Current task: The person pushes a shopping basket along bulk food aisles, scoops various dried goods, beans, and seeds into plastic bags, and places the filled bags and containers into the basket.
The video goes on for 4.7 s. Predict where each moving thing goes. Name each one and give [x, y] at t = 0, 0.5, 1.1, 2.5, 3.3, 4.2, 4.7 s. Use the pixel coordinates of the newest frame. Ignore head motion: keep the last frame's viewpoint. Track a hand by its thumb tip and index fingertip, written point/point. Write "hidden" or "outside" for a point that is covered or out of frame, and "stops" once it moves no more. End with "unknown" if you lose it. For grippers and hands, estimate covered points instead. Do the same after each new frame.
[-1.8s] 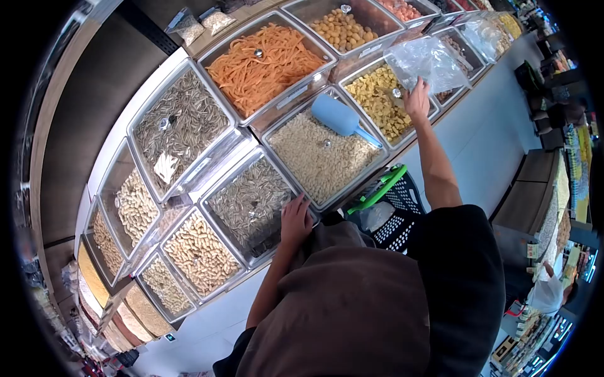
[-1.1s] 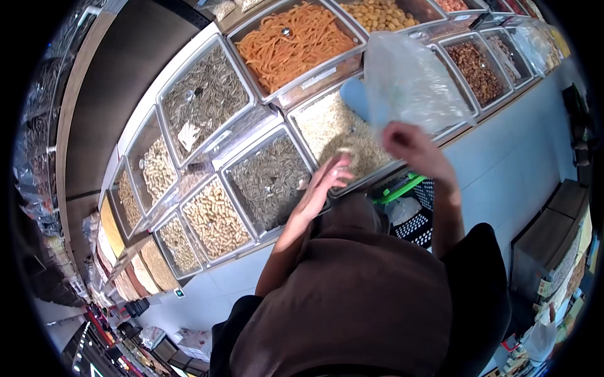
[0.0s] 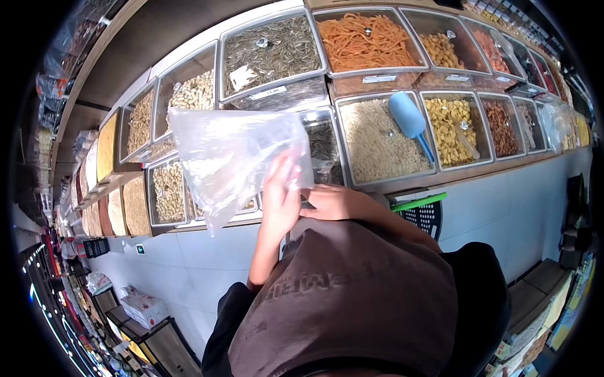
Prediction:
clear plastic bag: [238, 158] [229, 185] [216, 187] [145, 213] [187, 185] [233, 166] [254, 156]
blue plastic scoop: [409, 119] [409, 119] [409, 119] [409, 119] [409, 119] [323, 153] [309, 152]
clear bin lid with metal knob: [307, 153] [307, 153] [296, 160] [188, 182] [199, 185] stops
left hand: [294, 172]/[296, 151] [252, 187]/[245, 177] [245, 201]/[231, 187] [127, 225]/[135, 220] [210, 192]/[208, 182] [266, 168]/[266, 161] [280, 161]/[279, 154]
right hand: [303, 214]/[299, 190] [320, 196]/[322, 179] [288, 160]/[294, 155] [188, 182]/[194, 180] [406, 147]/[424, 138] [328, 157]/[338, 159] [303, 164]/[313, 169]

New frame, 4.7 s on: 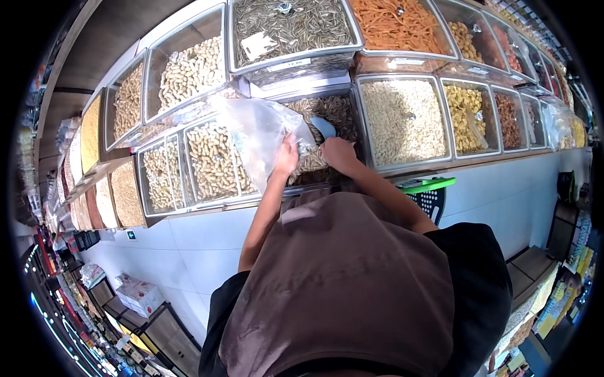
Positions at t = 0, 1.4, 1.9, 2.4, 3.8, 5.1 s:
clear plastic bag: [264, 135] [260, 138] [255, 140] [257, 135] [244, 153] [248, 168]
blue plastic scoop: [324, 130] [336, 136] [309, 154] [275, 141] [312, 138] [316, 133]
left hand: [294, 140]/[292, 132] [237, 129]/[232, 121] [257, 122]/[252, 121] [318, 134]/[331, 133] [194, 172]/[196, 145] [187, 191]/[195, 190]
right hand: [321, 145]/[331, 150] [359, 153]/[366, 170] [339, 166]/[352, 181] [301, 151]/[306, 157] [372, 147]/[358, 134] [325, 144]/[328, 156]

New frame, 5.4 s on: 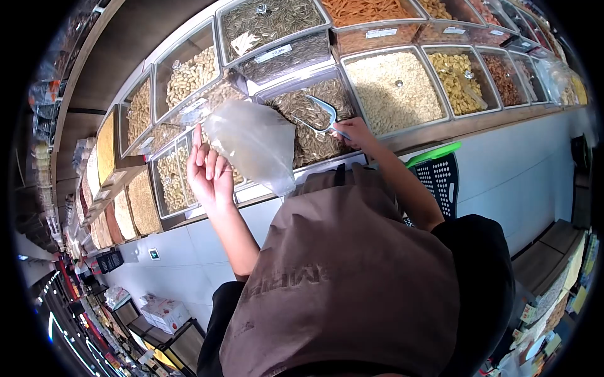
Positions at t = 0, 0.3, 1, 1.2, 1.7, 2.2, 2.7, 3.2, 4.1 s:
clear plastic bag: [253, 143] [295, 113] [298, 112] [302, 113] [239, 100] [240, 105] [251, 106] [240, 127] [248, 116]
blue plastic scoop: [319, 116] [329, 117] [315, 109] [310, 107] [297, 100] [250, 96] [262, 87] [335, 74] [316, 117]
left hand: [192, 148]/[199, 125] [205, 129]/[211, 117] [310, 147]/[298, 134] [299, 141]/[294, 138] [210, 119]/[215, 134] [221, 118]/[227, 132] [239, 121]/[246, 137] [189, 148]/[198, 162] [196, 124]/[198, 140]
right hand: [334, 126]/[340, 139] [339, 128]/[342, 140] [297, 139]/[294, 136] [295, 138]/[291, 136] [316, 121]/[312, 128] [292, 92]/[290, 96] [304, 86]/[305, 78] [359, 75]/[374, 77] [330, 128]/[334, 137]

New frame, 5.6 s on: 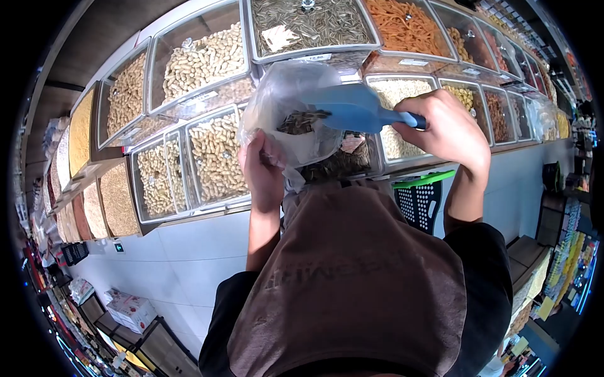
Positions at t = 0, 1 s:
clear plastic bag: [291, 115] [308, 124]
blue plastic scoop: [351, 109] [343, 130]
left hand: [259, 132]/[263, 149] [250, 140]/[259, 162]
right hand: [404, 126]/[405, 120] [350, 137]/[350, 145]

